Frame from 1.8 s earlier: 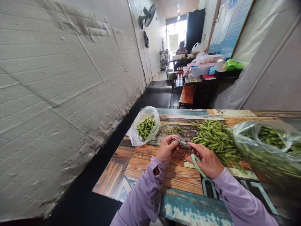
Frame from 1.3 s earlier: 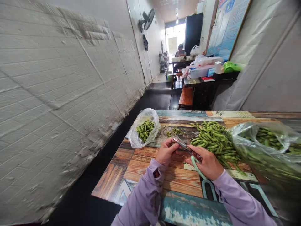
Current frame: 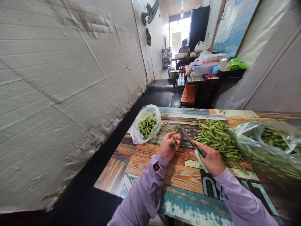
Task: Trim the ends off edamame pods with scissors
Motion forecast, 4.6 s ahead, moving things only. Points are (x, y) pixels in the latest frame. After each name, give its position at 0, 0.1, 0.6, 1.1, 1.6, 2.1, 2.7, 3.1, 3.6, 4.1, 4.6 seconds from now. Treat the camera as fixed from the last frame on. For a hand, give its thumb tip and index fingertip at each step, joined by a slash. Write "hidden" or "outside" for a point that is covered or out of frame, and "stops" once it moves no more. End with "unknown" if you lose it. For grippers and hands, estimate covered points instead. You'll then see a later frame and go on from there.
green edamame pod: (174, 140) (175, 140) (177, 141) (177, 141) (180, 142) (182, 144) (179, 141) (179, 140) (178, 140) (176, 136) (178, 139)
left hand: (176, 144)/(175, 134) (177, 144)/(177, 135) (179, 138)/(178, 136) (179, 141)/(178, 134) (181, 139)/(179, 137) (181, 139)/(179, 140) (183, 140)/(182, 140) (183, 140)/(183, 142) (183, 140)/(183, 143) (176, 136)/(173, 135) (179, 138)/(176, 137)

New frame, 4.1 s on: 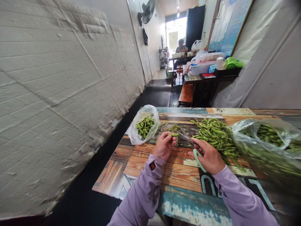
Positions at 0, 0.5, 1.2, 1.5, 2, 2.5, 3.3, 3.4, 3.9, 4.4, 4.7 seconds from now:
scissors with mint green handles: (192, 143) (191, 145) (192, 144) (196, 142) (203, 139) (210, 135) (190, 147) (192, 147) (190, 147) (190, 147) (196, 141)
green edamame pod: hidden hidden hidden (211, 160) (215, 158) (194, 151) (175, 141) (175, 141) (176, 141) (175, 140) (175, 138)
left hand: (174, 136)/(171, 135) (177, 138)/(174, 137) (173, 136)/(172, 135) (178, 137)/(177, 139) (214, 163)/(212, 160) (195, 145)/(191, 144) (182, 142)/(182, 140) (183, 142)/(183, 141) (183, 142)/(182, 142) (183, 142)/(184, 143) (179, 138)/(178, 138)

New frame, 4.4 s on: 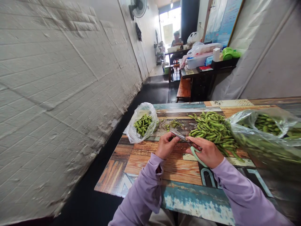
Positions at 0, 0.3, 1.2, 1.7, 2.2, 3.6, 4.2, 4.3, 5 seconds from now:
scissors with mint green handles: (189, 143) (194, 136) (189, 141) (189, 141) (202, 132) (194, 138) (190, 142) stops
left hand: (181, 137)/(181, 139) (176, 134)/(175, 135) (175, 134)/(172, 134) (174, 133)/(172, 134) (171, 132)/(171, 132) (180, 135)/(181, 134) (182, 136)/(183, 137) (182, 136)/(183, 138) (180, 137)/(180, 140)
right hand: (188, 151)/(186, 139) (191, 144)/(191, 134) (187, 150)/(186, 136) (188, 150)/(186, 138) (197, 138)/(199, 129) (192, 145)/(191, 133) (189, 151)/(187, 137) (189, 151)/(187, 138) (190, 150)/(187, 141)

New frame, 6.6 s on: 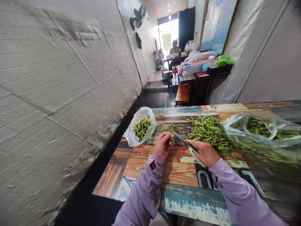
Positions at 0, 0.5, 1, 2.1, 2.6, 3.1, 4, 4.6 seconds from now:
scissors with mint green handles: (188, 145) (208, 133) (202, 136) (189, 144) (189, 143) (190, 141) (189, 143) (190, 143)
green edamame pod: hidden hidden (185, 141) (172, 139) (172, 138) (169, 140) (171, 141) (172, 140)
left hand: (171, 135)/(169, 136) (187, 138)/(185, 138) (192, 144)/(190, 143) (180, 138)/(178, 141) (179, 138)/(176, 141) (174, 132)/(171, 134) (178, 136)/(174, 136) (178, 136)/(175, 136)
right hand: (187, 151)/(185, 142) (201, 134)/(204, 127) (197, 137)/(198, 129) (187, 151)/(186, 139) (188, 151)/(186, 141) (187, 148)/(187, 137) (186, 151)/(185, 139) (187, 150)/(186, 140)

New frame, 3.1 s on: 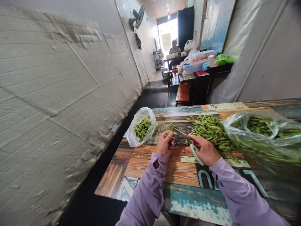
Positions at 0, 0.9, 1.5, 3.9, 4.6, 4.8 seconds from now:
left hand: (174, 132)/(172, 134) (178, 136)/(175, 135) (178, 136)/(175, 136) (174, 138)/(174, 134) stops

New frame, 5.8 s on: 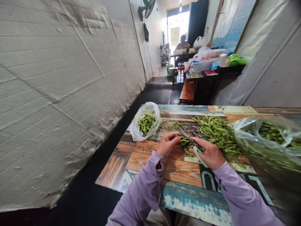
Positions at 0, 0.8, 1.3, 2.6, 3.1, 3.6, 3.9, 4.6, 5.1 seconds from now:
scissors with mint green handles: (192, 143) (191, 145) (191, 144) (193, 143) (196, 140) (199, 138) (199, 137) (194, 141) (192, 143)
green edamame pod: hidden hidden hidden hidden hidden (184, 139) (179, 138) (176, 133) (176, 134)
left hand: (182, 138)/(182, 136) (183, 139)/(183, 141) (183, 138)/(183, 142) (181, 138)/(179, 136) (175, 133)/(173, 133) (189, 145)/(188, 144) (187, 139)/(184, 140) (179, 134)/(180, 134) (183, 137)/(180, 135)
right hand: (192, 149)/(190, 139) (190, 152)/(188, 140) (191, 152)/(188, 142) (190, 151)/(190, 139) (194, 147)/(193, 137) (195, 144)/(196, 134) (195, 143)/(196, 134) (193, 148)/(192, 137) (191, 151)/(189, 139)

